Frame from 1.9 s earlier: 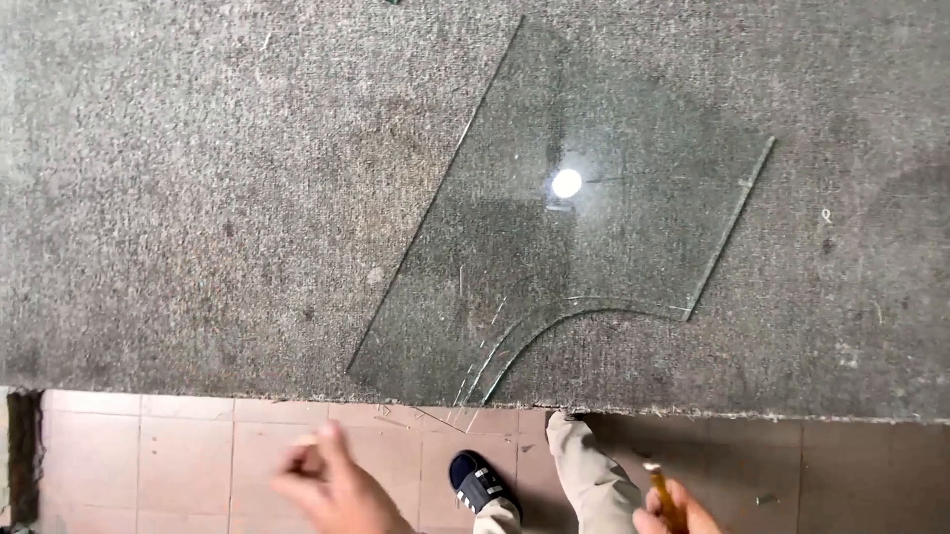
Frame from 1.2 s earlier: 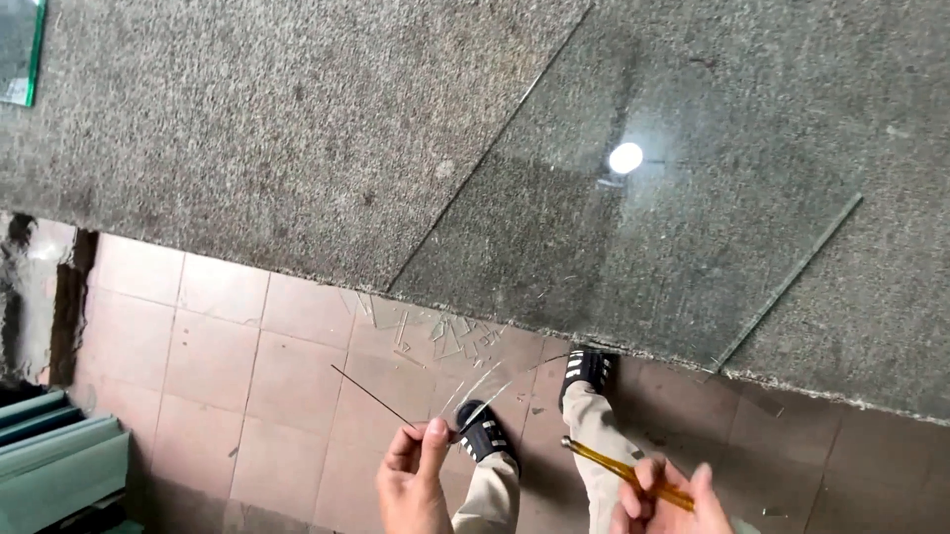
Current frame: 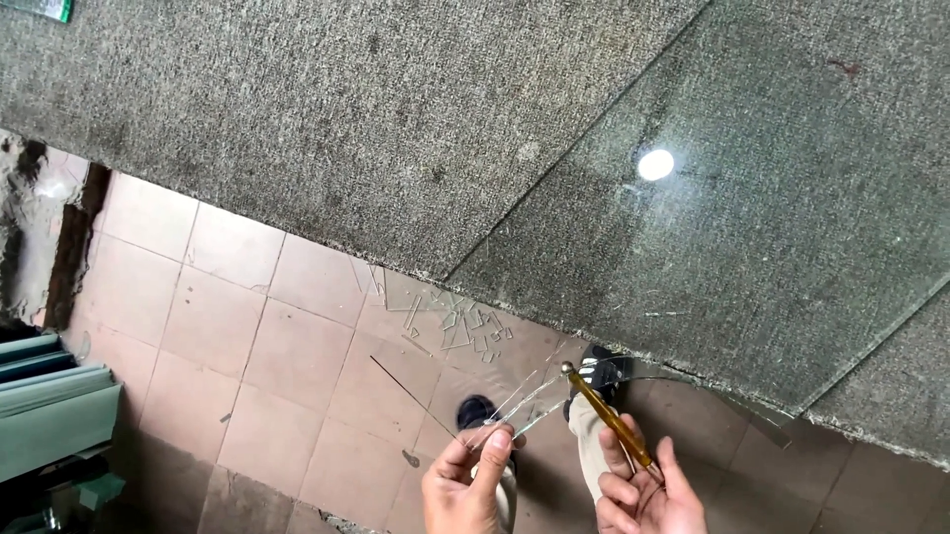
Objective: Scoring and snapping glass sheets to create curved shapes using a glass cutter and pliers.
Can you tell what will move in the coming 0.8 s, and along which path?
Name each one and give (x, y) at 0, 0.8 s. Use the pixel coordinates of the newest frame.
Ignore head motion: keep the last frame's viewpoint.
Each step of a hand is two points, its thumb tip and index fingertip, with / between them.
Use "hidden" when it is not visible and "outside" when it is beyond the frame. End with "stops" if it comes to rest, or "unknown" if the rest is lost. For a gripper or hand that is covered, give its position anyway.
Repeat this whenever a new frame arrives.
amber-handled glass cutter: (610, 420) (654, 422)
right hand: (667, 441)/(624, 420) (705, 446)/(663, 417)

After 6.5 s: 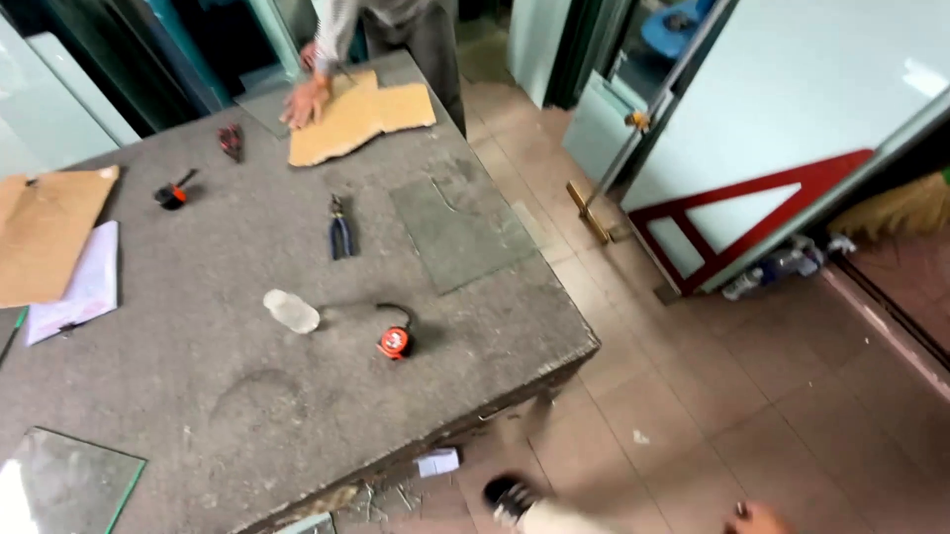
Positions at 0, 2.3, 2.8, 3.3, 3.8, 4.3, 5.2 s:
clear glass sheet with curved cutout: (67, 487) (67, 487) (67, 487) outside (116, 489) (134, 495) (147, 486)
amber-handled glass cutter: hidden (297, 440) (126, 507) outside outside outside outside

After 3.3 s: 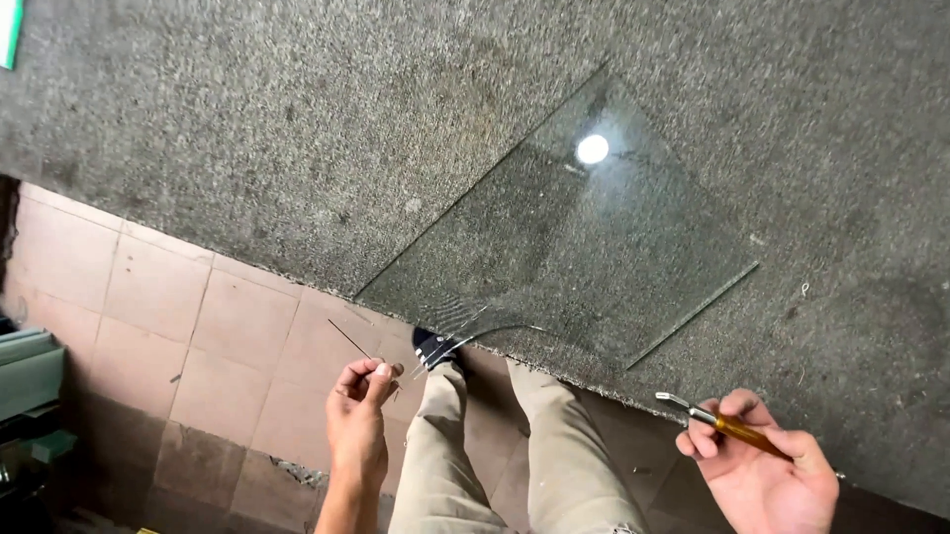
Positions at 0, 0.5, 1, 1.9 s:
clear glass sheet with curved cutout: (557, 245) (600, 210) (594, 226) (600, 219)
amber-handled glass cutter: (738, 430) (681, 380) (632, 339) (577, 327)
left hand: (385, 366)/(381, 368) (445, 344)/(442, 343) (443, 347)/(437, 346) (448, 353)/(442, 354)
right hand: (774, 433)/(731, 413) (659, 365)/(636, 355) (611, 317)/(613, 304) (560, 301)/(561, 309)

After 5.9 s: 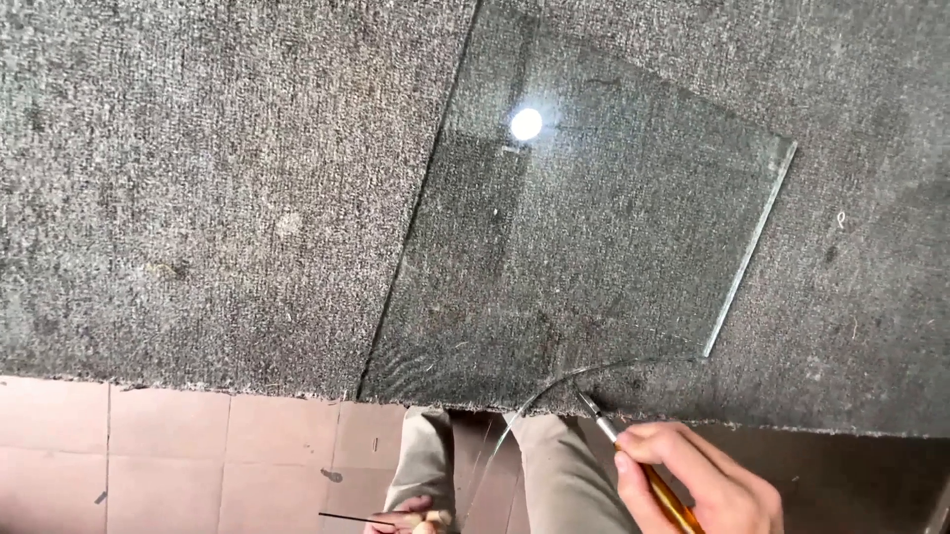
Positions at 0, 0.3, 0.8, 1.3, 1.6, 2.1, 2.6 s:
clear glass sheet with curved cutout: hidden (570, 207) (534, 208) (532, 195) (542, 192) (553, 245) (537, 278)
amber-handled glass cutter: (650, 475) (649, 459) (549, 437) (520, 434) (530, 449) (556, 491) (567, 508)
right hand: (630, 446)/(626, 465) (621, 424)/(619, 436) (507, 401)/(519, 421) (482, 401)/(493, 425) (504, 428)/(506, 442) unknown

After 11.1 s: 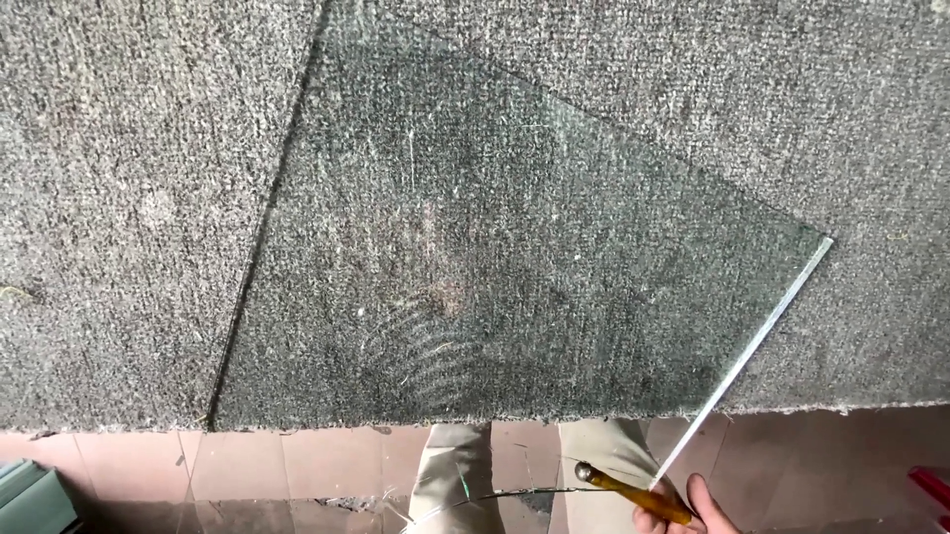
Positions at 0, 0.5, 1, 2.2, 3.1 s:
clear glass sheet with curved cutout: hidden hidden hidden (460, 321) (467, 303)
amber-handled glass cutter: (638, 497) (634, 488) (617, 463) (587, 444) (596, 441)
right hand: (694, 475)/(645, 483) (696, 475)/(645, 476) (671, 454)/(618, 456) (634, 421)/(581, 433) (642, 409)/(592, 424)

